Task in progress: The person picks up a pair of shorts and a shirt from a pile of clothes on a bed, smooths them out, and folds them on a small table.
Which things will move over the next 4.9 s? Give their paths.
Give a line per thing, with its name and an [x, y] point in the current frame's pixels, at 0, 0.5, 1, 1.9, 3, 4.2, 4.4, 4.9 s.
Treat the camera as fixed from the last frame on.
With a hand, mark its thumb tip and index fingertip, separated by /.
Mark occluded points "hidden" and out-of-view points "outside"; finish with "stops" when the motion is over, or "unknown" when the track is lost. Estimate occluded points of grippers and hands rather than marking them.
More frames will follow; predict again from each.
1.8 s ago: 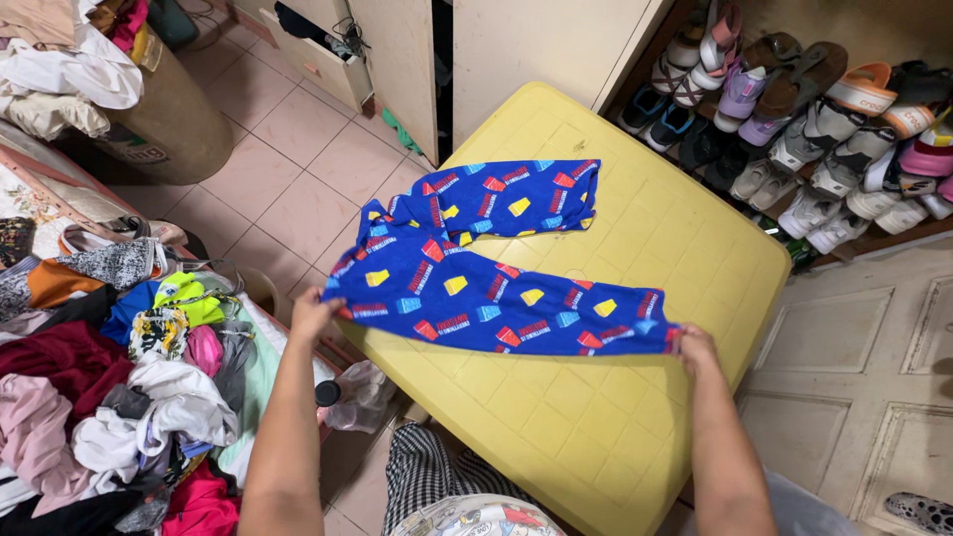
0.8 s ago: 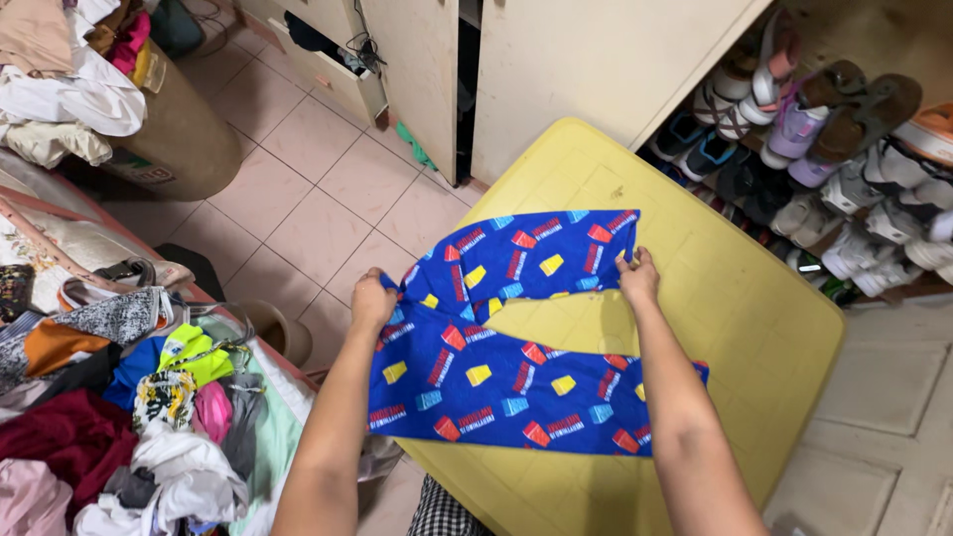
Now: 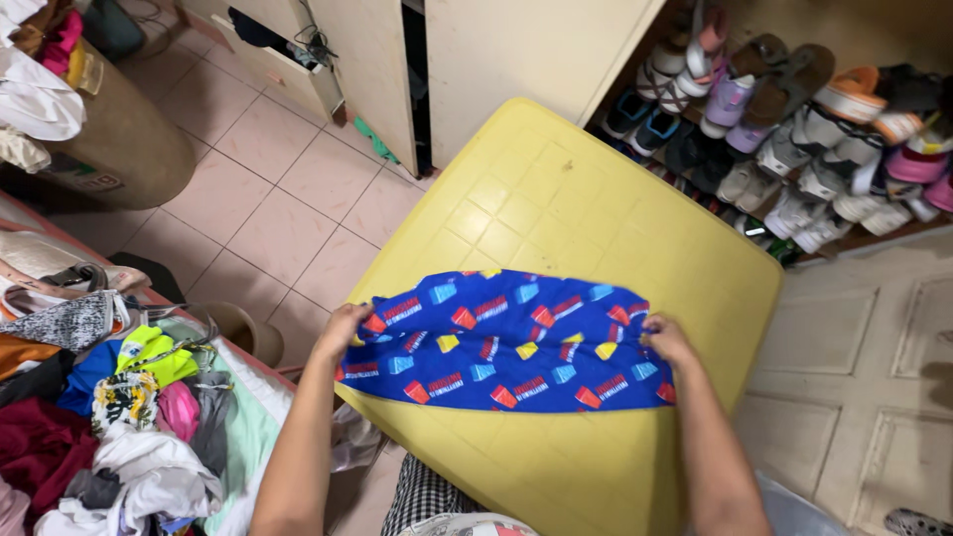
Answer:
blue patterned pajama pants: [503, 342] [506, 359] [512, 366] [482, 312] [489, 318] [495, 290] [497, 278] [497, 272]
left hand: [374, 311]/[362, 313] [370, 351]/[355, 345] [319, 313]/[339, 314] [336, 278]/[330, 245] [422, 341]/[416, 335] [300, 288]/[296, 284] [313, 250]/[301, 240] [356, 274]/[331, 271]
right hand: [639, 327]/[640, 313] [640, 325]/[657, 321] [698, 328]/[699, 297] [671, 248]/[683, 224] [644, 331]/[673, 335] [710, 280]/[700, 278] [687, 258]/[679, 253] [634, 289]/[655, 290]

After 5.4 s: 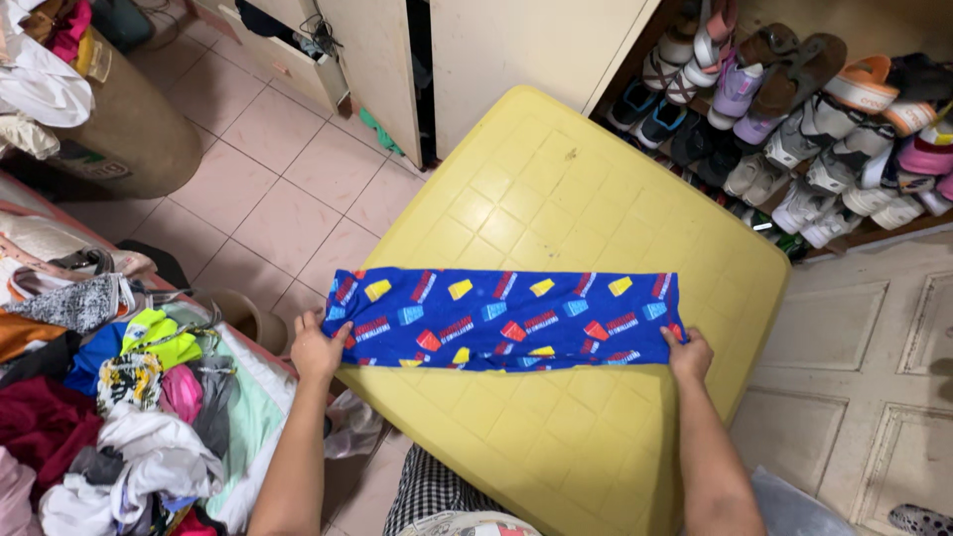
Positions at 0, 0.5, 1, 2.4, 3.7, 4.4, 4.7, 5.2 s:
blue patterned pajama pants: [503, 317] [507, 333] [511, 337] [430, 323] [366, 335] [370, 327] [353, 340] [239, 466]
left hand: [350, 322]/[318, 309] [465, 370]/[466, 341] [490, 393]/[493, 360] [455, 329]/[436, 315] [342, 314]/[331, 309] [339, 327]/[332, 285] [379, 374]/[391, 353] [287, 410]/[308, 397]
right hand: [657, 322]/[677, 330] [659, 345]/[690, 339] [651, 340]/[679, 343] [527, 330]/[543, 309] [451, 332]/[469, 304] [446, 318]/[469, 286] [424, 307]/[426, 267] [295, 402]/[288, 379]

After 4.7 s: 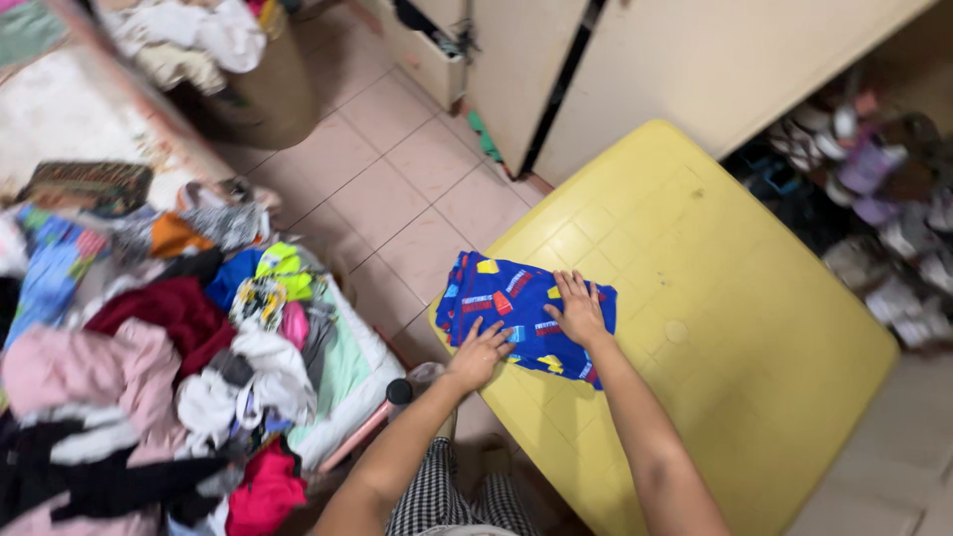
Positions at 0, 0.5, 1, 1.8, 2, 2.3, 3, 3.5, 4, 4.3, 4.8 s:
blue patterned pajama pants: [524, 316] [418, 396] outside outside outside outside outside outside outside stops
left hand: [497, 356]/[511, 340] [409, 364]/[417, 359] outside outside outside outside outside outside outside outside [197, 467]/[211, 429]
right hand: [548, 307]/[560, 270] [435, 358]/[425, 336] outside/[157, 502] outside outside outside outside outside outside outside/[104, 505] [232, 401]/[244, 372]

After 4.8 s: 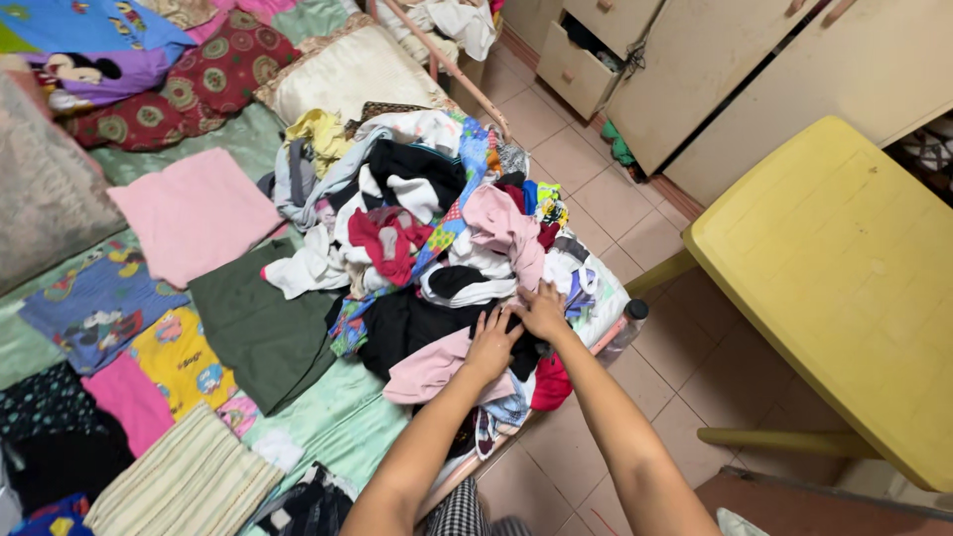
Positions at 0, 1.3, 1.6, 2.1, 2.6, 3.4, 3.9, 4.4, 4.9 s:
light pink shirt: [506, 234] [884, 262] [928, 239] [893, 256] [902, 240] [912, 248] [855, 259] [876, 271] [906, 166]
left hand: [507, 351]/[519, 318] [727, 239]/[739, 234] [813, 237]/[791, 219] [831, 210]/[825, 201] [853, 229]/[845, 221] [827, 192]/[822, 201] [795, 216]/[786, 199] [874, 210]/[869, 211] [858, 155]/[842, 152]
right hand: [515, 305]/[521, 283] outside [913, 236]/[921, 224] [881, 239]/[866, 243] [927, 219]/[923, 218] outside [879, 245]/[865, 238] [826, 266]/[838, 243] [938, 189]/[942, 163]

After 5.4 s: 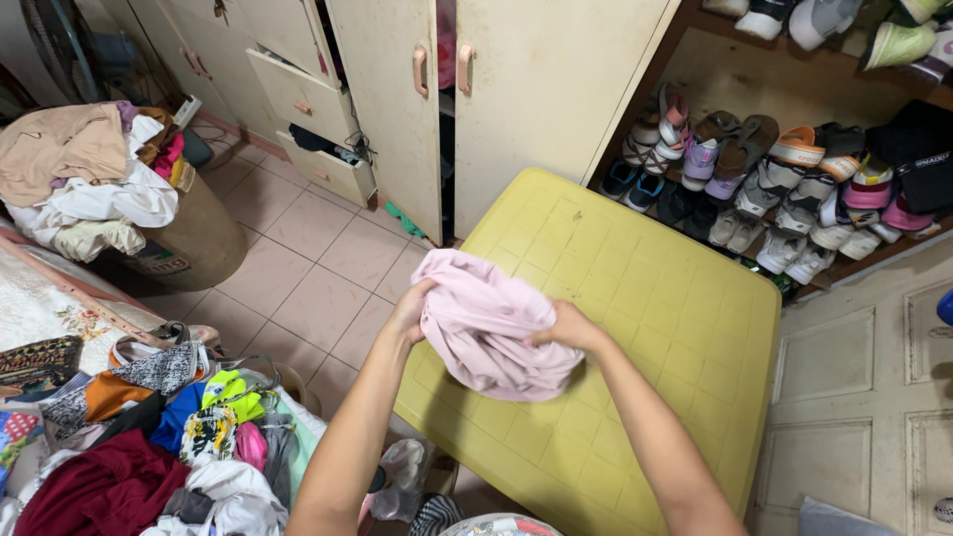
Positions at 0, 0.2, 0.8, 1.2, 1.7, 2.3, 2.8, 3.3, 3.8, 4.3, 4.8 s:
light pink shirt: [491, 328] [496, 340] [492, 344] [498, 344] [506, 327] [493, 328] [498, 338] [475, 309] [481, 308] [470, 326] [467, 291]
left hand: [446, 282]/[464, 281] [473, 326]/[462, 305] [476, 304]/[478, 296] [492, 344]/[493, 306] [480, 303]/[484, 283] [482, 300]/[496, 297] [477, 304]/[494, 305] [404, 302]/[414, 281] [424, 310]/[439, 303] [399, 327]/[410, 325] [356, 293]/[371, 292]
right hand: [540, 309]/[531, 295] [534, 312]/[527, 297] [529, 335]/[519, 310] [528, 306]/[519, 296] [544, 311]/[533, 291] [512, 324]/[515, 308] [524, 313]/[530, 289] [620, 266]/[612, 270] [503, 335]/[499, 330] [498, 339]/[495, 320] [640, 255]/[630, 252]

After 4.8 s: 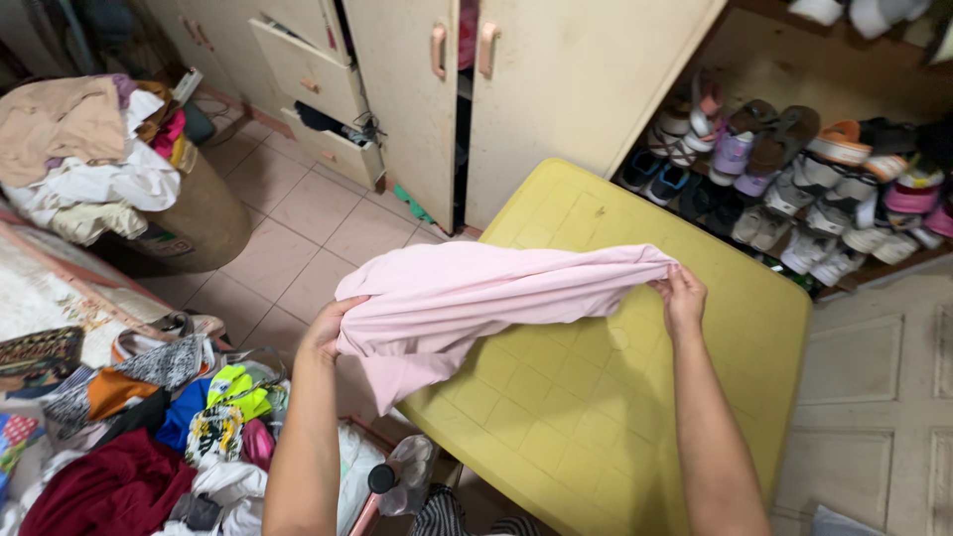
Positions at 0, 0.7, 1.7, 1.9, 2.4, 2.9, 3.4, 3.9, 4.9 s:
light pink shirt: [484, 298] [500, 319] [512, 304] [521, 322] [539, 254] [589, 286] [588, 317] [605, 322] [586, 342]
left hand: [366, 298]/[382, 295] [398, 363]/[357, 357] [356, 299]/[363, 286] [344, 304]/[353, 305] [328, 260]/[340, 230] [545, 351]/[546, 350] [461, 336]/[463, 316] [474, 334]/[473, 329] [416, 395]/[402, 380]
right hand: [671, 264]/[660, 260] [576, 338]/[584, 330] [708, 297]/[704, 304] [699, 313]/[704, 310] [820, 272]/[806, 256] [540, 358]/[550, 315] [687, 350]/[684, 323] [711, 335]/[715, 325] [698, 340]/[713, 347]

